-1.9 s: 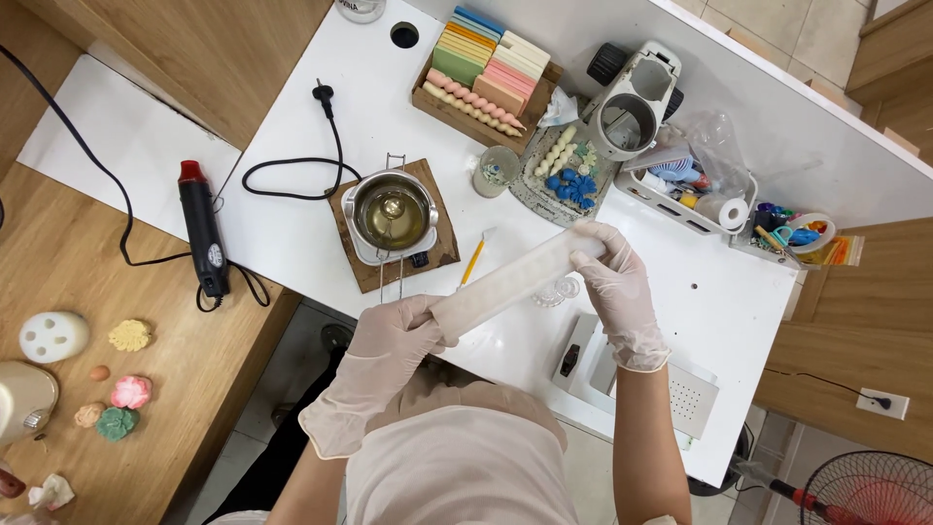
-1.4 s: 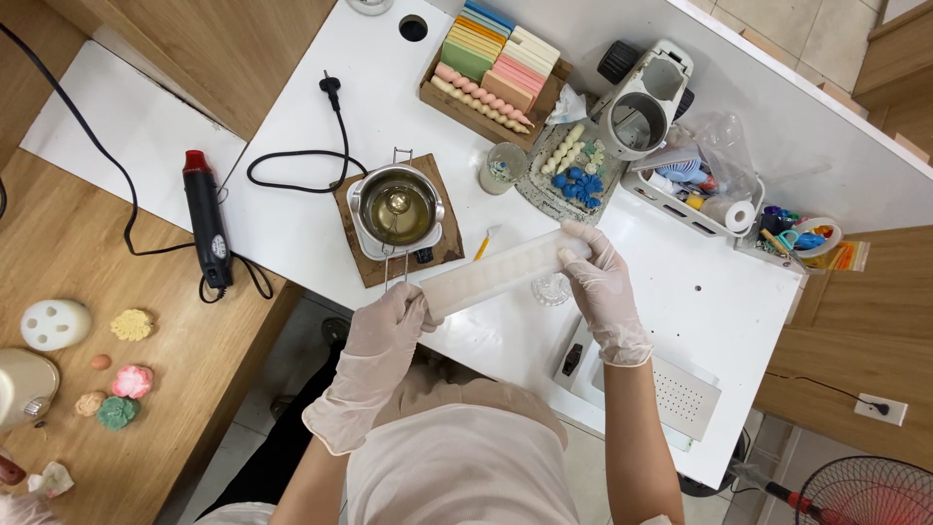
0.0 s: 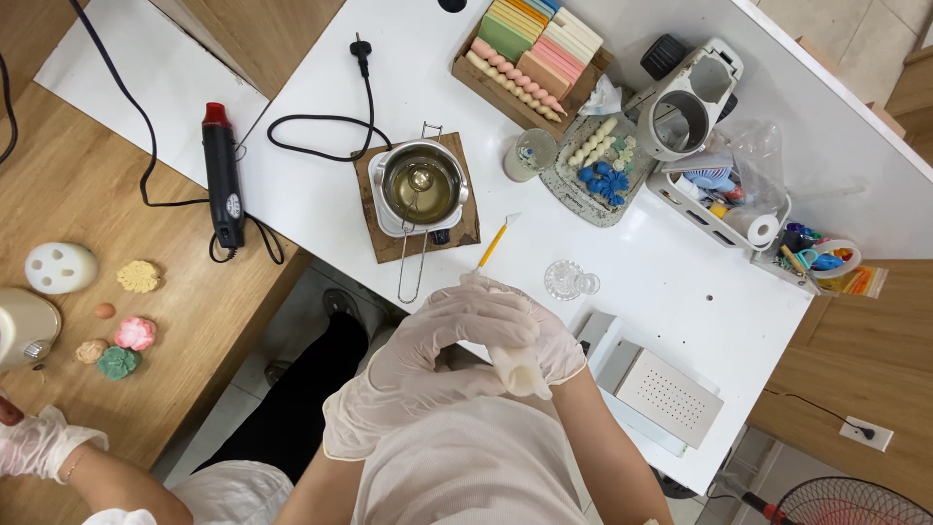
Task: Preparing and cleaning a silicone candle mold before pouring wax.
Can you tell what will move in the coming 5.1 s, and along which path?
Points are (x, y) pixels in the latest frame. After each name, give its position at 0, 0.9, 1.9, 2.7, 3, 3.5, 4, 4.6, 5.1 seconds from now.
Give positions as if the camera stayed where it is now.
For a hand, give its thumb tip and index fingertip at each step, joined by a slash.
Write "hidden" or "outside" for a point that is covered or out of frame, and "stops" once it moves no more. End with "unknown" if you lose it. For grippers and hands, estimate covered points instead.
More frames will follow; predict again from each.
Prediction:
long translucent silicone candle mold: (512, 359) (514, 332) (521, 351) (524, 353) (489, 310) (436, 240) (385, 260) (434, 248) (451, 248)
left hand: (505, 394)/(522, 343) (525, 387)/(533, 299) (529, 396)/(526, 333) (532, 386)/(528, 323) (511, 337)/(512, 256) (465, 257)/(454, 230) (398, 249)/(395, 239) (436, 276)/(428, 245) (449, 277)/(443, 239)
right hand: (472, 347)/(454, 315) (478, 333)/(466, 304) (473, 351)/(459, 321) (467, 353)/(461, 320) (502, 284)/(479, 281) (465, 293)/(446, 312) (471, 277)/(463, 266) (464, 228)/(468, 208) (477, 253)/(487, 229)

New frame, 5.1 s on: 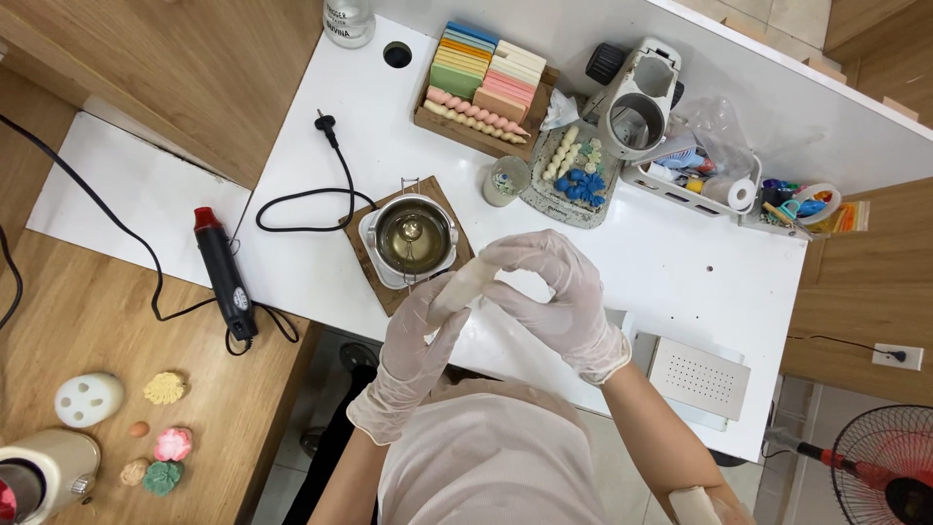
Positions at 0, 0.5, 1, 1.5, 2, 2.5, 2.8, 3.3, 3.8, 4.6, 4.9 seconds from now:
long translucent silicone candle mold: (462, 287) (481, 319) (495, 321) (477, 333) (438, 341) (396, 323) (321, 315) (344, 314) (370, 305) (370, 308) (368, 293)
left hand: (466, 313)/(451, 280) (484, 329)/(471, 291) (488, 330)/(475, 293) (473, 335)/(465, 304) (441, 340)/(419, 314) (401, 323)/(374, 295) (350, 310)/(316, 290) (362, 315)/(344, 296) (390, 305)/(380, 285) (399, 303)/(363, 280) (388, 293)/(365, 277)
right hand: (489, 288)/(492, 264) (542, 324)/(536, 309) (529, 352)/(537, 317) (523, 366)/(538, 326) (561, 279)/(555, 267) (523, 254)/(517, 241) (452, 296)/(454, 270) (413, 289)/(413, 273) (445, 227)/(448, 212) (422, 225)/(418, 208) (427, 228)/(419, 216)

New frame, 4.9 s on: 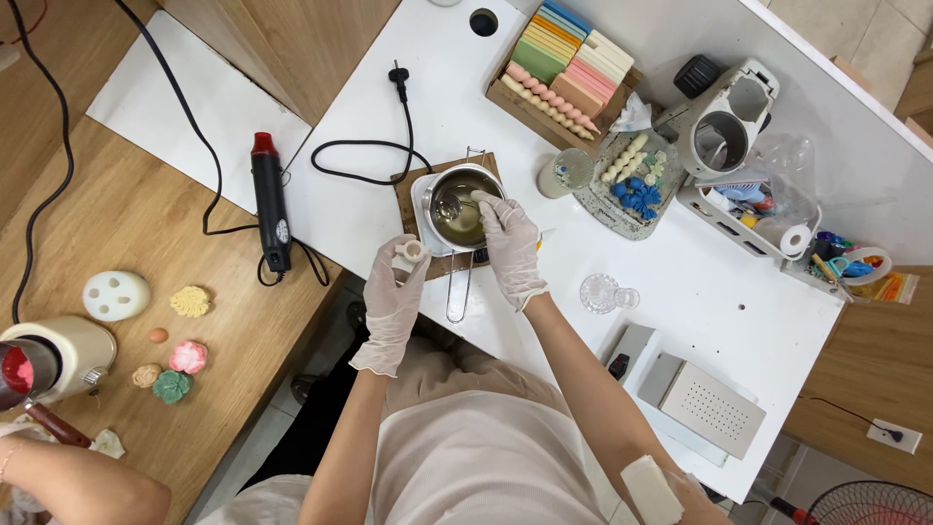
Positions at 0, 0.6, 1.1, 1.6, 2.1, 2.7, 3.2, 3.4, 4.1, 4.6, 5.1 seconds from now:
long translucent silicone candle mold: (410, 255) (413, 255) (424, 257) (447, 260) (448, 259) (449, 260) (448, 262) (446, 262) (447, 261) (447, 263) (449, 277)
small metal ladle with wire handle: (458, 207) (475, 216) (475, 218) (495, 215) (496, 223) (483, 245) (481, 246) (478, 246) (475, 252) (490, 237) (502, 210)
left hand: (430, 260)/(411, 240) (440, 262)/(406, 230) (447, 269)/(413, 238) (468, 273)/(438, 241) (470, 272)/(438, 240) (472, 273)/(440, 242) (471, 273)/(439, 242) (471, 273)/(439, 243) (472, 273)/(440, 242) (468, 278)/(435, 247) (468, 290)/(437, 259)
right hand: (482, 207)/(477, 194) (513, 209)/(505, 204) (524, 210)/(510, 207) (549, 209)/(533, 206) (556, 212)/(538, 211) (546, 234)/(528, 231) (536, 244)/(523, 239) (531, 248)/(518, 242) (515, 268)/(505, 257) (566, 227)/(547, 226) (551, 212)/(538, 206)

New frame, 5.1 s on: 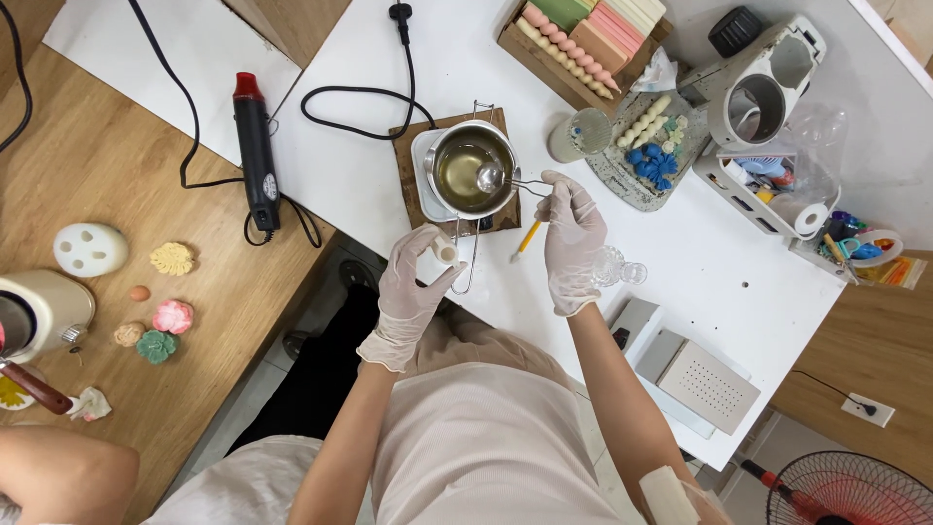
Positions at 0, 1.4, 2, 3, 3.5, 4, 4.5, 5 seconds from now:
long translucent silicone candle mold: (443, 251) (450, 232) stops
small metal ladle with wire handle: (504, 179) (495, 179) (502, 188) (484, 214) (484, 215) (480, 224) (496, 195) (490, 174)
left hand: (462, 266)/(431, 231) (470, 250)/(440, 215) stops
right hand: (558, 186)/(545, 178) (554, 175)/(537, 173) (570, 180)/(551, 179) (555, 210)/(537, 205) (540, 225)/(528, 218) (525, 245)/(516, 235) (579, 187)/(556, 186) (524, 180)/(518, 171)

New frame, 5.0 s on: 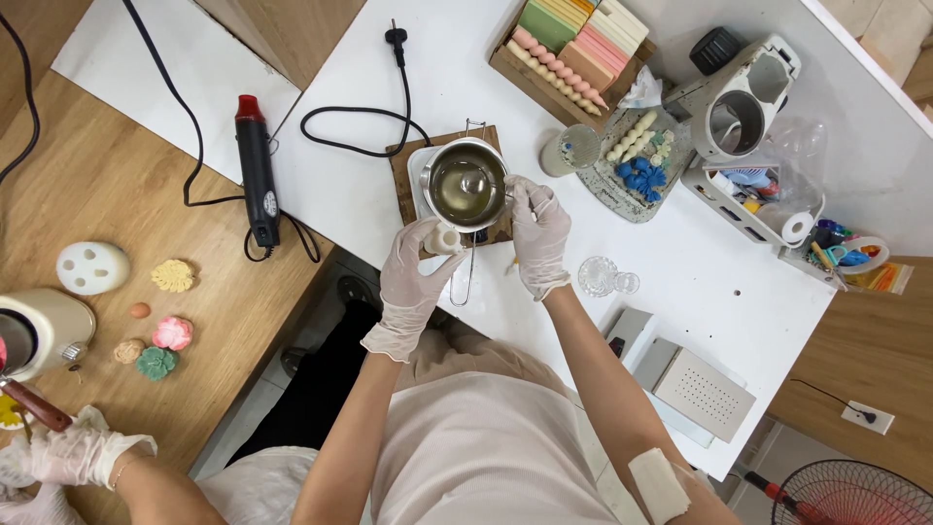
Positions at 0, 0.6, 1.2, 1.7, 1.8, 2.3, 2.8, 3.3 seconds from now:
small metal ladle with wire handle: (484, 185) (480, 193) (487, 192) (490, 199) (491, 197) (492, 199) (487, 213) (480, 225)
right hand: (517, 190)/(511, 182) (517, 192)/(509, 187) (542, 189)/(526, 186) (544, 194)/(529, 190) (544, 194)/(530, 191) (548, 193)/(530, 192) (559, 203)/(539, 204) (548, 221)/(532, 219)

